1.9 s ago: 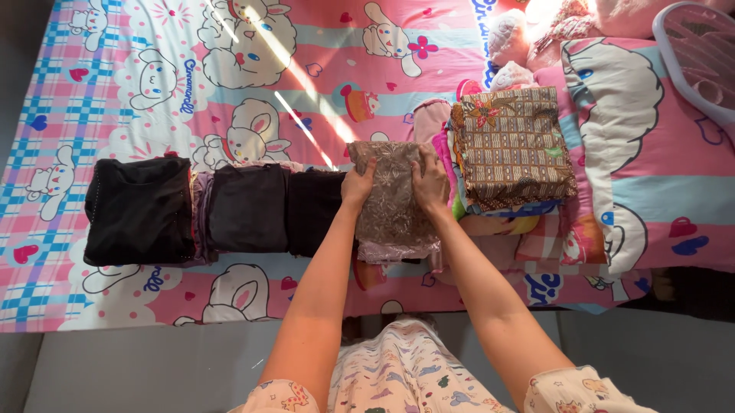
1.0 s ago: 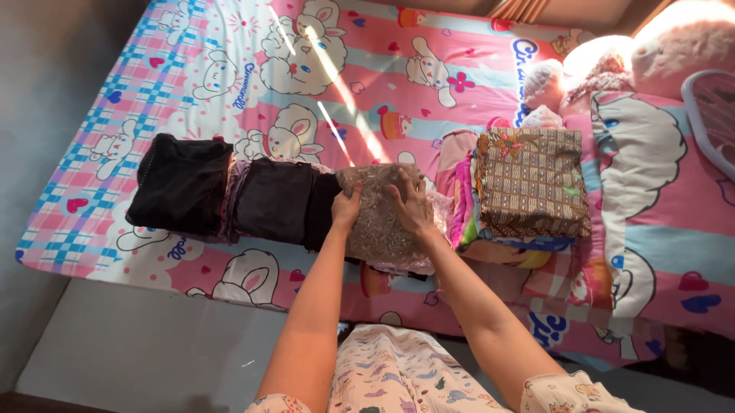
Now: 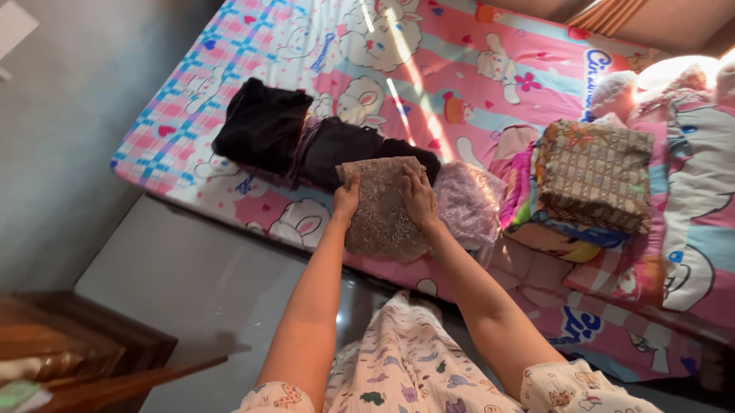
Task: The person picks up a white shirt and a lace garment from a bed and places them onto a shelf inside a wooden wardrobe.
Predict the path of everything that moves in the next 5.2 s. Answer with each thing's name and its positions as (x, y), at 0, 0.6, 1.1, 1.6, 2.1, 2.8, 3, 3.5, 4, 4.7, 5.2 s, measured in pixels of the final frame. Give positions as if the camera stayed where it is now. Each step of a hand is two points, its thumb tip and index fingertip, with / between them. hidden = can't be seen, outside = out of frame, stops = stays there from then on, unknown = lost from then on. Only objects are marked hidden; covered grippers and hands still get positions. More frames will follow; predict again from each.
folded beige lace garment: (382, 208) (344, 232) (333, 238) (291, 254) (222, 292) (112, 386) (91, 402) (77, 402) (49, 383) (36, 360) outside
left hand: (358, 174)/(358, 186) (311, 204)/(316, 218) (293, 216)/(303, 229) (242, 239)/(259, 247) (167, 292)/(191, 298) (40, 402)/(74, 399) outside outside outside/(26, 399) outside/(27, 376) outside
right hand: (402, 177)/(406, 162) (358, 198)/(356, 182) (338, 204)/(335, 187) (284, 215)/(280, 199) (196, 256)/(191, 239) (72, 360)/(66, 333) (46, 377)/(40, 351) (28, 383)/(21, 359) outside outside outside

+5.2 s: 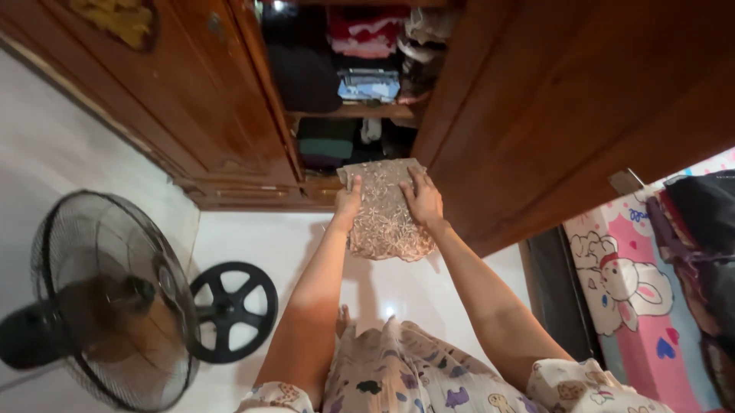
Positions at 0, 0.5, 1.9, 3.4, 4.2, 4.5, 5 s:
folded beige lace garment: (385, 209) (370, 178) (356, 57) outside outside outside outside
left hand: (359, 176)/(356, 190) (347, 145)/(346, 159) (331, 28)/(335, 41) outside outside outside outside
right hand: (401, 181)/(409, 164) (386, 151)/(396, 136) (372, 29)/(394, 4) outside outside outside outside

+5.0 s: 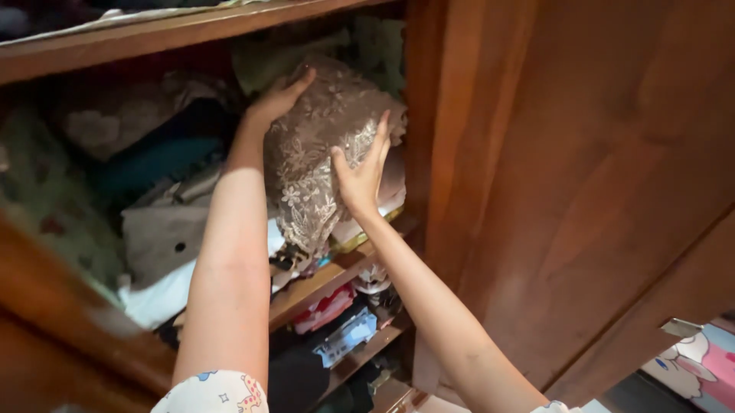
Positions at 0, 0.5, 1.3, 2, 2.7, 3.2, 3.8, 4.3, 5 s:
folded beige lace garment: (324, 143) (340, 157) (325, 169) (338, 173) (334, 168) (332, 161) (324, 163) (328, 158) (328, 153)
left hand: (314, 71)/(297, 72) (341, 92)/(333, 94) (334, 134)/(331, 123) (336, 140)/(332, 133) (327, 194)/(330, 154) (324, 167)/(340, 167) (329, 201)/(320, 156) (309, 182)/(310, 147) (305, 184)/(300, 148)
right hand: (332, 149)/(391, 112) (353, 154)/(398, 131) (345, 129)/(350, 115) (331, 136)/(347, 122) (347, 171)/(339, 146) (325, 198)/(326, 195) (346, 139)/(349, 128) (363, 135)/(365, 137) (369, 148)/(373, 140)

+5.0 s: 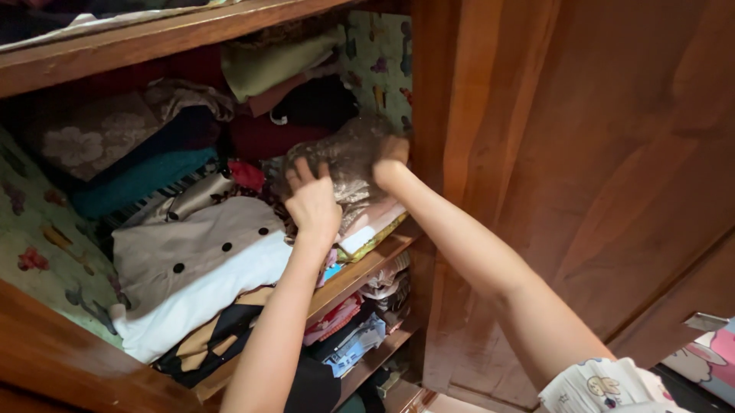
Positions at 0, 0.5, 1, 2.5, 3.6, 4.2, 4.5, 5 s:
folded beige lace garment: (348, 168) (350, 170) (357, 181) (352, 186) (348, 180) (348, 183) (349, 190) (341, 185)
left hand: (330, 205)/(323, 167) (345, 217)/(331, 168) (348, 163)/(322, 150) (354, 163)/(335, 145) (352, 169)/(333, 154) (346, 165)/(339, 146) (348, 170)/(337, 157) (342, 173)/(322, 158)
right hand: (386, 159)/(390, 149) (394, 146)/(397, 144) (361, 145)/(373, 132) (342, 148)/(353, 132) (355, 162)/(373, 141) (346, 149)/(351, 138) (344, 159)/(353, 144) (346, 172)/(349, 155)

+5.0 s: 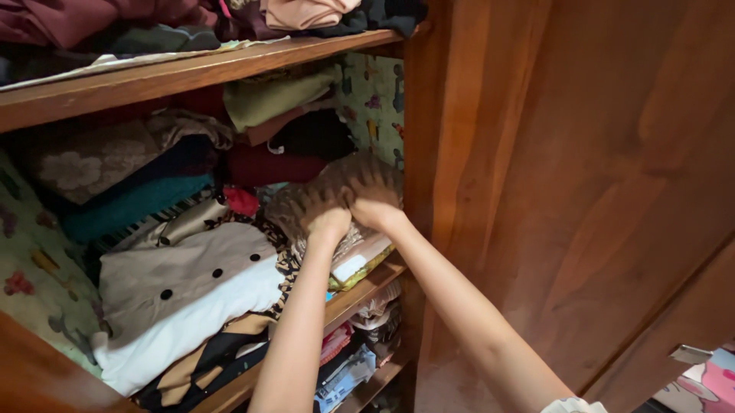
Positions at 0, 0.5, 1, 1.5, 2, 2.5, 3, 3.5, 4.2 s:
left hand: (342, 192)/(323, 178) (345, 186)/(326, 175) (355, 189)/(342, 171) (353, 189)/(339, 176) (349, 193)/(328, 182) (343, 207)/(310, 187) (331, 198)/(304, 185) (327, 197)/(305, 183) (337, 189)/(326, 174)
right hand: (347, 191)/(350, 175) (354, 182)/(365, 152) (354, 172)/(357, 167) (357, 177)/(359, 169) (345, 194)/(357, 176) (349, 192)/(360, 170) (344, 195)/(345, 170) (331, 198)/(330, 186) (327, 164)/(338, 171)

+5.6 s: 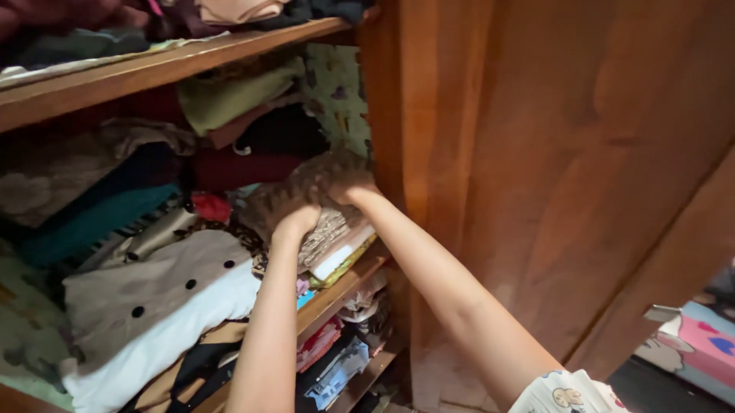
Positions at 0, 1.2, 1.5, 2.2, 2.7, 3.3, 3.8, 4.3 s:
folded beige lace garment: (316, 206) (318, 198) (317, 190) (317, 190) (317, 190) hidden hidden hidden
left hand: (314, 187)/(295, 173) (313, 216)/(289, 202) (315, 242)/(284, 222) (365, 309)/(333, 285) (407, 364)/(372, 342) outside outside outside
right hand: (319, 179)/(329, 162) (321, 210)/(322, 195) (335, 228)/(333, 198) (379, 286)/(378, 252) (424, 347)/(423, 307) outside/(482, 388) outside outside

